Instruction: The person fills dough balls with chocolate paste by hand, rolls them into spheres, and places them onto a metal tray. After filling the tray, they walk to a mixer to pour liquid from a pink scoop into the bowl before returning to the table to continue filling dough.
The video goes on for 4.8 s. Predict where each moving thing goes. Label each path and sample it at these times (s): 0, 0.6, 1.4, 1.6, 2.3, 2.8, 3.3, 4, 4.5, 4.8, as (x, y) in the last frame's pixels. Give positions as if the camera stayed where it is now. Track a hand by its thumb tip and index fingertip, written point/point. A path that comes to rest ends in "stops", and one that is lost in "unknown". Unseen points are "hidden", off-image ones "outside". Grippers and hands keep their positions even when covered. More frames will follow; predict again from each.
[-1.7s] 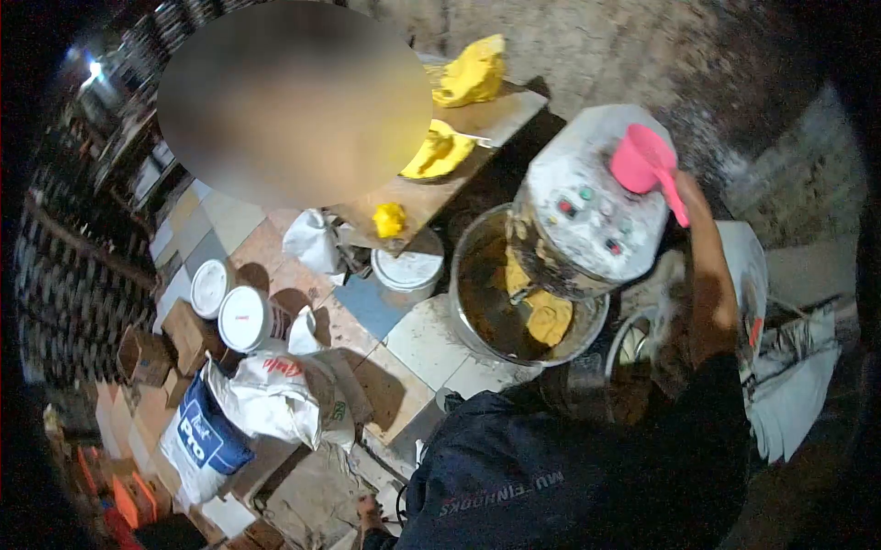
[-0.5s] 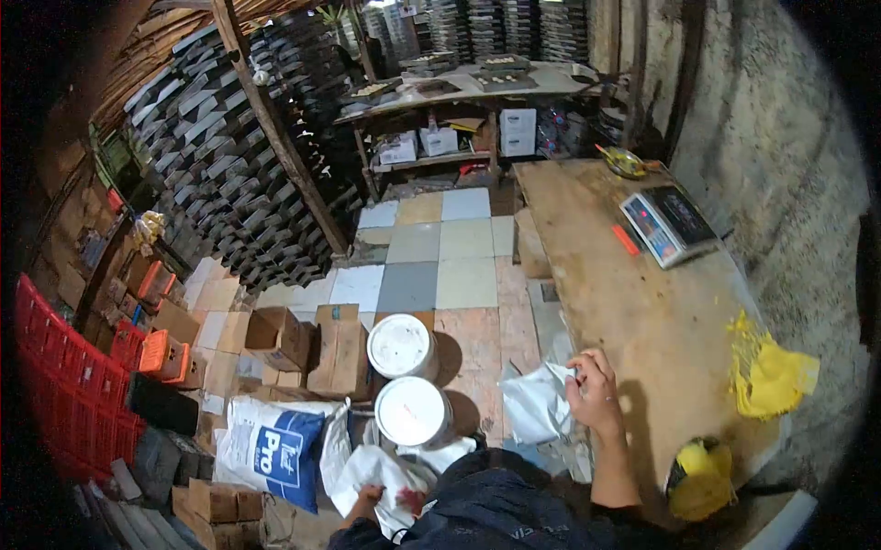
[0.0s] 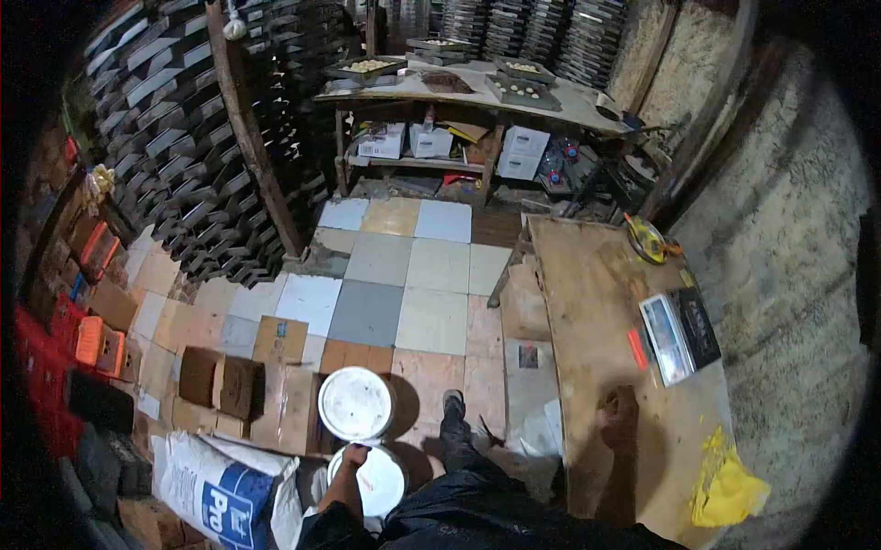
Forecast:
metal baking tray with dark round marks: hidden hidden hidden hidden hidden (290, 157) (302, 67) (489, 79) (522, 106) (524, 96)
left hand: (368, 447)/(368, 447) (349, 315)/(354, 317) (354, 185)/(354, 189) (351, 170)/(352, 174) (287, 199)/(284, 204) (289, 157)/(293, 159) (326, 72)/(324, 73) (454, 66)/(452, 63) (453, 60)/(451, 55) (432, 61)/(431, 61)
right hand: (604, 401)/(609, 395) (471, 161)/(473, 157) (436, 165)/(440, 174) (418, 148)/(417, 154) (388, 142)/(393, 146) (405, 146)/(406, 153) (411, 98)/(413, 98) (504, 82)/(502, 84) (542, 105)/(542, 107) (544, 87)/(551, 87)

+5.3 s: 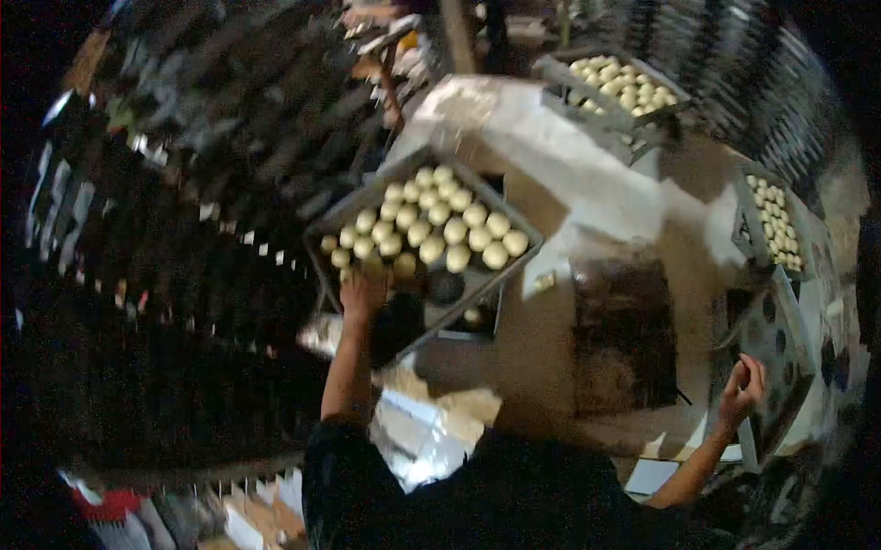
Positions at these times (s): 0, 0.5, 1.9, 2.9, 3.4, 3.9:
small black spoon: (680, 395) (680, 395) (657, 398) (635, 340) (637, 380) (670, 402)
pale dough ball: (350, 275) (609, 357) (528, 470) (576, 390) (606, 379) (584, 397)
left hand: (385, 278)/(368, 268) (641, 372)/(650, 322) (533, 488)/(538, 479) (605, 388)/(598, 373) (618, 378)/(628, 370) (631, 447)/(613, 416)
right hand: (745, 362)/(746, 357) (655, 364)/(644, 355) (661, 421)/(665, 410) (651, 357)/(644, 345) (657, 398)/(657, 376) (614, 448)/(629, 422)

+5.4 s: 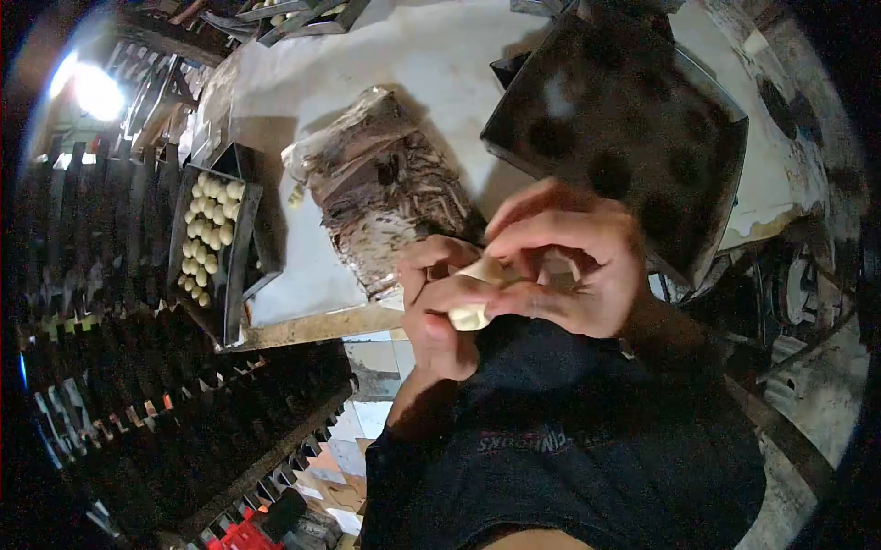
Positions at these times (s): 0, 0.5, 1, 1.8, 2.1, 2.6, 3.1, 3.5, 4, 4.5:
pale dough ball: (475, 293) (510, 233) (554, 220) (550, 128) stops
pale dough ball: hidden hidden hidden hidden hidden (208, 261) (359, 225) (371, 277) (315, 463) (327, 397)
left hand: (437, 336)/(480, 278) (614, 211)/(567, 150) (588, 234)/(574, 209) (319, 285)/(311, 277) (207, 278)/(203, 280) (204, 269)/(202, 266) (351, 233)/(332, 222) (364, 289)/(339, 269) (331, 471)/(300, 437) (324, 405)/(328, 380)
right hand: (498, 296)/(499, 263) (579, 215)/(564, 189) (558, 204)/(546, 185) (627, 174)/(616, 147) (636, 176)/(638, 166) (525, 324)/(525, 317) (600, 177)/(593, 161) (579, 347)/(577, 331) (337, 479)/(314, 465) (317, 381)/(323, 373)

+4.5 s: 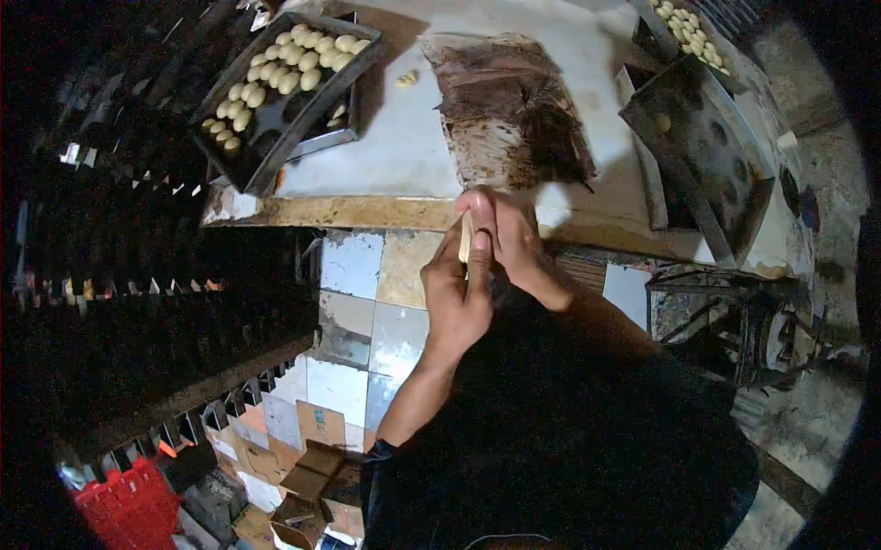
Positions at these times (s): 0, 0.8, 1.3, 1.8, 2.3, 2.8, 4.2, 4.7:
small black spoon: (584, 183) (580, 128) (547, 80) (527, 103) (531, 135) (582, 168) stops
pale dough ball: (465, 238) (495, 129) (466, 142) (473, 136) (510, 132) (473, 145) (706, 192) (688, 176)
left hand: (474, 238)/(474, 217) (478, 126)/(489, 126) (451, 145)/(459, 143) (454, 137)/(463, 134) (487, 127)/(499, 128) (446, 142)/(453, 127) (723, 224)/(705, 188) (714, 181)/(702, 172)
right hand: (471, 206)/(466, 208) (576, 161)/(576, 140) (567, 102)/(551, 85) (553, 121)/(533, 106) (562, 154)/(543, 131) (514, 133)/(505, 130) (718, 219)/(724, 182) (741, 181)/(735, 167)

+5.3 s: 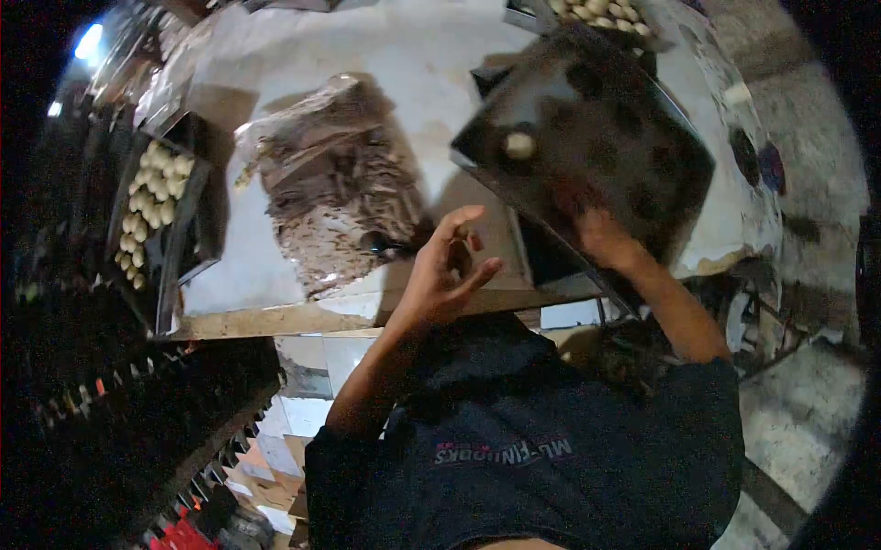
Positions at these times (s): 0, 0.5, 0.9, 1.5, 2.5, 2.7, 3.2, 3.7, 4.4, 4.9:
small black spoon: (390, 246) (390, 246) (390, 246) hidden (419, 236) (377, 215) (349, 174) (349, 187) (398, 235) (406, 262)
pale dough ball: (552, 220) (571, 196) stops
pale dough ball: hidden (137, 240) (197, 213) (359, 321) (308, 362) (273, 334) (268, 279) (271, 253) (286, 265) (241, 382)
left hand: (495, 264)/(479, 218) (160, 234)/(158, 240) (198, 227)/(173, 213) (362, 346)/(336, 300) (276, 385)/(290, 371) (254, 350)/(263, 335) (250, 284)/(265, 265) (254, 255)/(264, 235) (259, 277)/(276, 259) (250, 418)/(221, 394)
right hand: (566, 226)/(563, 191) (434, 249)/(434, 230) (348, 280)/(349, 260) (356, 339)/(340, 307) (425, 261)/(421, 250) (384, 246)/(378, 228) (375, 183)/(358, 171) (352, 187)/(357, 183) (374, 264)/(370, 245) (233, 422)/(228, 412)

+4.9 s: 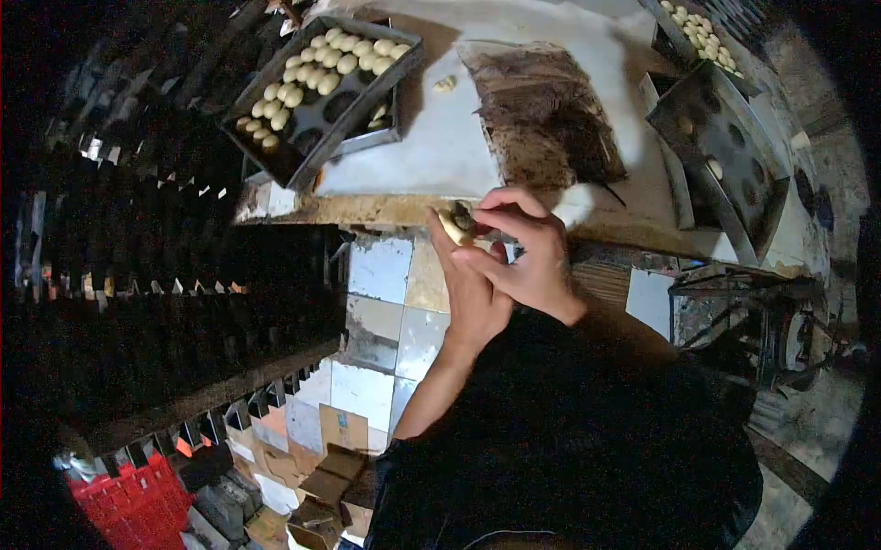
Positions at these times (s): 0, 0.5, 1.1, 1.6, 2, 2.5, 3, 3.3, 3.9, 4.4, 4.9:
small black spoon: (608, 190) (608, 190) (608, 190) (608, 190) (608, 190) (608, 190) (608, 190) (608, 190) (608, 190) (608, 190) (613, 162)
pale dough ball: (456, 223) (473, 315) (686, 201) (718, 184) (708, 198) (720, 169) (729, 145) stops
pale dough ball: hidden hidden hidden hidden hidden hidden (362, 67) (501, 37) (688, 141) (533, 248) (532, 201)
left hand: (490, 244)/(452, 209) (481, 365)/(482, 318) (727, 197)/(722, 180) (778, 190)/(769, 155) (727, 206)/(724, 197) (635, 135)/(629, 122) (385, 62)/(367, 75) (510, 52)/(494, 30) (694, 153)/(671, 121) (528, 242)/(539, 240) (517, 195)/(526, 190)
right hand: (477, 235)/(483, 215) (497, 334)/(496, 290) (741, 193)/(741, 171) (766, 180)/(757, 170) (754, 178)/(752, 165) (727, 146)/(729, 123) (663, 128)/(663, 122) (654, 120)/(647, 109) (693, 140)/(684, 120) (545, 216)/(534, 202) (617, 180)/(614, 168)

